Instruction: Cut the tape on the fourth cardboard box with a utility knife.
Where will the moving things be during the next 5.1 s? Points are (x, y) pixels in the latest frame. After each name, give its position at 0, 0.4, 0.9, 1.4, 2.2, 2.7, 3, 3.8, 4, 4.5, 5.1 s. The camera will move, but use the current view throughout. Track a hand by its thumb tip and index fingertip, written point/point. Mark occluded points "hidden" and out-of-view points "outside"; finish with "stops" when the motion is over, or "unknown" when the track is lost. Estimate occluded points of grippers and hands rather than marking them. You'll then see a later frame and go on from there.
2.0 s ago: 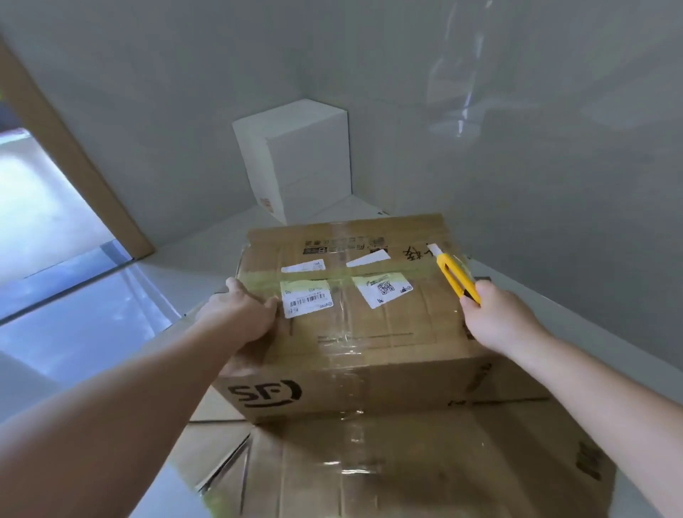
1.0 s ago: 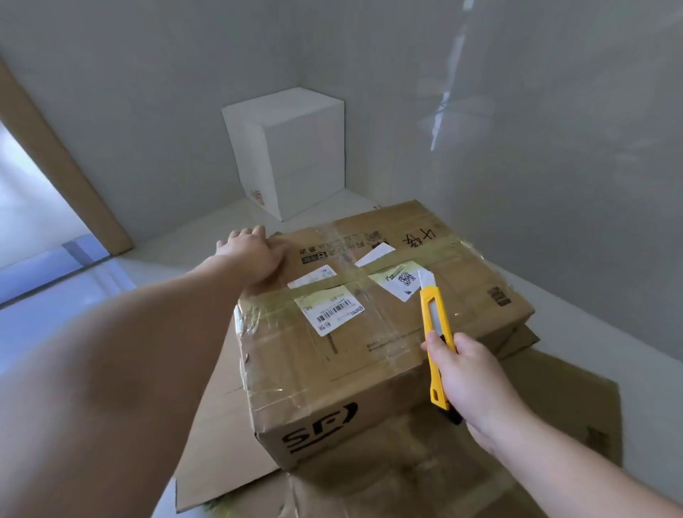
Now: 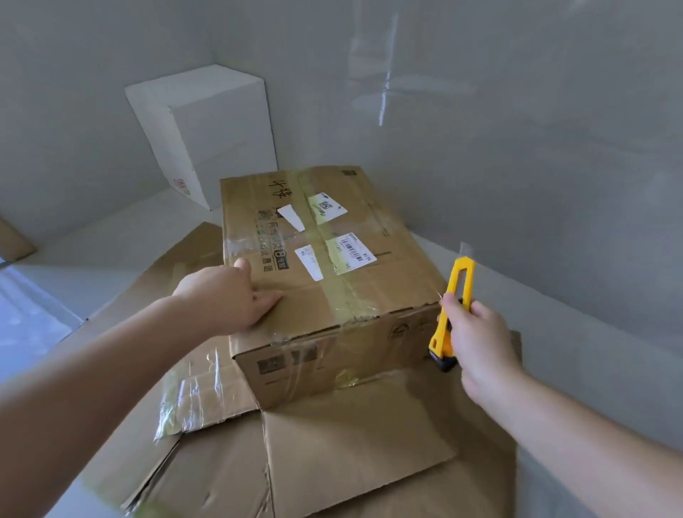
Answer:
brown SF Express cardboard box: (326, 272) (328, 276) (327, 277) (329, 276) (331, 278) (331, 279) (332, 279) (328, 301) (334, 330) (330, 310) (362, 349)
yellow utility knife: (451, 310) (421, 361) (412, 365) (370, 388) (324, 398) (264, 480) (382, 412) (412, 303) (400, 290) (383, 277) (386, 289)
left hand: (281, 286)/(238, 277) (317, 339)/(286, 327) (310, 339)/(286, 332) (305, 341)/(286, 334) (304, 307)/(289, 323) (304, 301)/(292, 319) (322, 333)/(294, 327) (338, 359)/(319, 360) (357, 361)/(330, 371) (249, 225)/(240, 225) (266, 243)/(250, 270)
right hand: (448, 291)/(440, 316) (417, 338)/(413, 353) (409, 340)/(402, 358) (365, 361)/(360, 383) (314, 371)/(314, 393) (248, 448)/(259, 464) (365, 387)/(366, 413) (403, 283)/(396, 300) (389, 269)/(387, 285) (368, 260)/(369, 280) (372, 282)/(388, 299)

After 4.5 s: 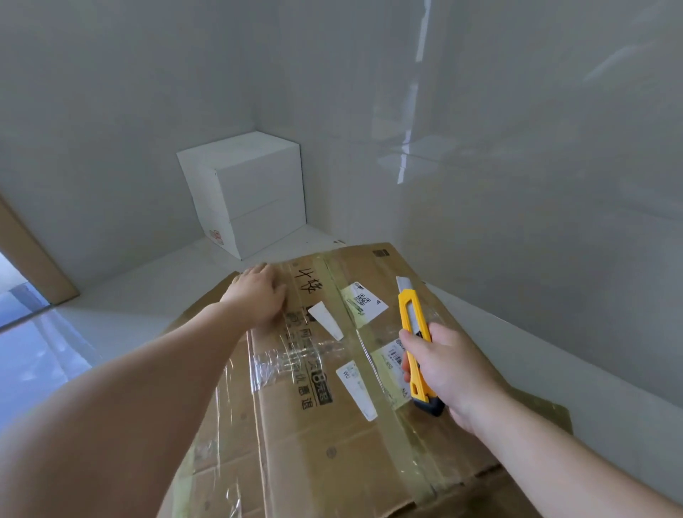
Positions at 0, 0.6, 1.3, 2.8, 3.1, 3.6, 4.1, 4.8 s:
brown SF Express cardboard box: (357, 374) (393, 423) (400, 431) (393, 424) (399, 426) (406, 433) (410, 430) (415, 451)
yellow utility knife: (418, 347) (422, 361) (373, 328) (343, 317) (358, 333) (380, 356) (398, 371) (406, 397)
left hand: (281, 283)/(273, 282) (298, 303)/(280, 329) (322, 300)/(324, 317) (317, 303)/(315, 323) (317, 301)/(313, 321) (321, 298)/(318, 316) (330, 316)/(352, 314) (325, 339)/(360, 346)
right hand: (403, 328)/(404, 350) (407, 352)/(424, 371) (378, 336)/(374, 316) (353, 326)/(351, 327) (371, 345)/(364, 332) (400, 368)/(386, 336) (409, 381)/(400, 352) (424, 408)/(412, 383)

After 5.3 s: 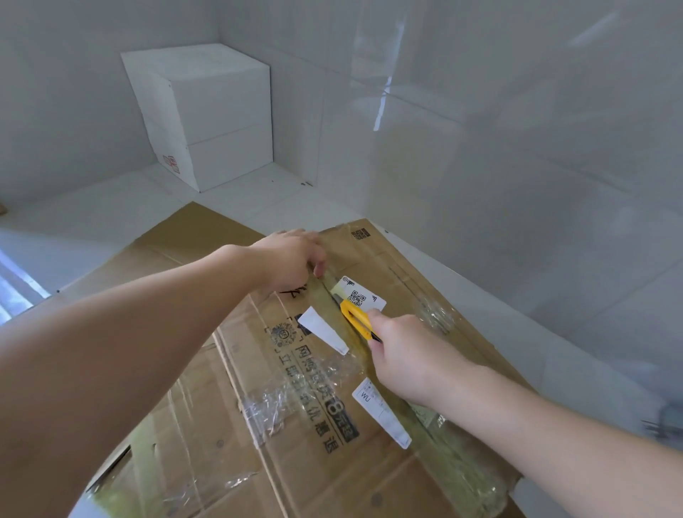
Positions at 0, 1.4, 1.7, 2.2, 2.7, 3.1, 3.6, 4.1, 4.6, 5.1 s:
brown SF Express cardboard box: (363, 368) (367, 368) (364, 369) (350, 369) (343, 366) (334, 355) (326, 350) (323, 352) (322, 366) (322, 366)
yellow utility knife: (361, 321) (358, 314) (361, 320) (386, 356) (420, 406) (454, 454) (498, 509) outside (526, 427) (498, 404)
left hand: (292, 265)/(323, 274) (305, 242)/(292, 230) (294, 274)/(328, 281) (314, 304)/(346, 309) (354, 357)/(377, 361) (372, 380)/(396, 388) (393, 403)/(410, 417) (432, 434)/(436, 454) (605, 443)/(558, 463) (534, 402)/(483, 431)
right hand: (378, 335)/(368, 310) (367, 323)/(363, 309) (383, 337)/(373, 330) (413, 374)/(412, 376) (454, 434)/(445, 422) (496, 494)/(477, 460) outside outside (598, 488)/(587, 468) (575, 432)/(528, 405)

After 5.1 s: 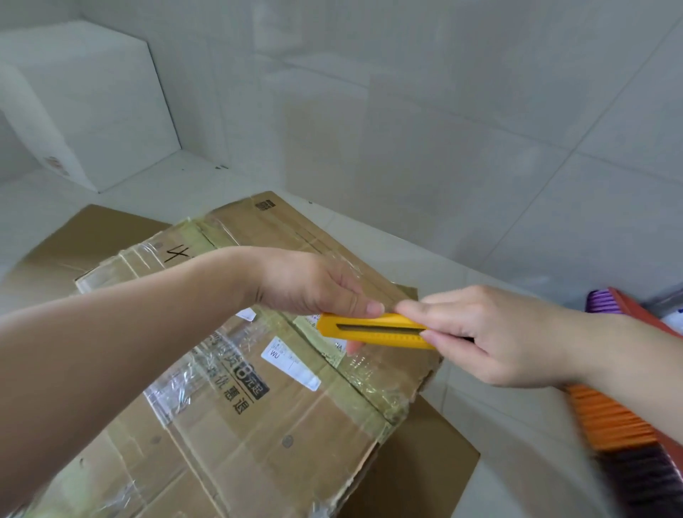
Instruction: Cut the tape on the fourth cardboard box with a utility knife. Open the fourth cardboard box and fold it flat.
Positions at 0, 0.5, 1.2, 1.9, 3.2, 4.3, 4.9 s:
brown SF Express cardboard box: (261, 352) (261, 352) (261, 352) (261, 352) (250, 368) (234, 353) (221, 373)
yellow utility knife: (390, 331) (458, 258) (466, 271) hidden (458, 290) stops
left hand: (385, 314)/(354, 351) (404, 238)/(391, 253) (442, 271)/(437, 269) (370, 234)/(370, 237) (156, 367)/(130, 353) (198, 317)/(183, 356) (311, 374)/(288, 404)
right hand: (418, 331)/(393, 321) (453, 274)/(449, 254) (459, 289)/(467, 287) (389, 212)/(389, 220) (283, 332)/(272, 282) (342, 268)/(354, 250) (257, 315)/(256, 271)

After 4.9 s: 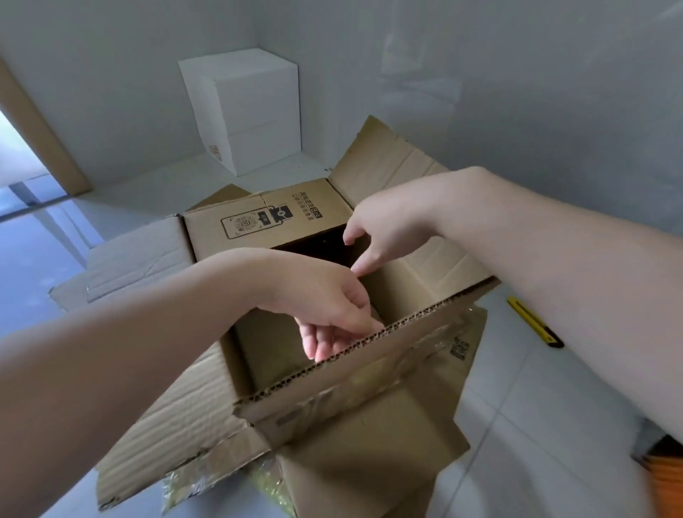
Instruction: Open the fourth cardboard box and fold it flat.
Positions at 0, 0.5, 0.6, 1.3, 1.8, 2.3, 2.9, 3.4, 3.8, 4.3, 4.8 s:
brown SF Express cardboard box: (309, 310) (319, 332) (319, 332) (265, 255) (280, 275) (276, 315) (302, 307) (324, 254) (327, 249) (328, 241) (320, 246)
left hand: (377, 323)/(355, 338) (364, 323)/(367, 332) (330, 303)/(331, 299) (195, 204)/(186, 155) (205, 225)/(183, 192) (251, 330)/(280, 299) (254, 413)/(263, 398) (287, 284)/(302, 254) (306, 218)/(289, 219) (331, 207)/(319, 184) (259, 253)/(261, 193)
right hand: (346, 270)/(350, 243) (359, 299)/(365, 276) (350, 279)/(357, 263) (268, 193)/(267, 172) (285, 211)/(287, 195) (347, 234)/(349, 214) (455, 213)/(478, 177) (461, 214)/(470, 208) (434, 209)/(438, 204) (399, 225)/(426, 220) (409, 224)/(435, 212)

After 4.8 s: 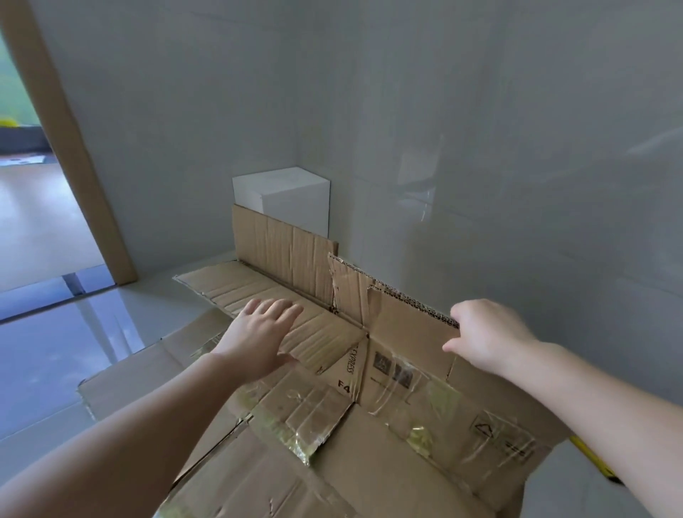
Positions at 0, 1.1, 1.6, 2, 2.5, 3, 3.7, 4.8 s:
brown SF Express cardboard box: (357, 358) (417, 229) (315, 367) (318, 416) (312, 449) (305, 431) (308, 428) (317, 428)
left hand: (295, 359)/(302, 302) (371, 169)/(365, 166) (252, 330)/(267, 326) (215, 424)/(240, 411) (222, 468)/(237, 442) (294, 426)/(288, 391) (299, 390)/(305, 371) (175, 416)/(137, 405)
right hand: (444, 339)/(471, 332) (546, 230)/(554, 227) (385, 421)/(386, 425) outside outside/(306, 483) (365, 424)/(387, 397) (348, 425)/(377, 407) outside

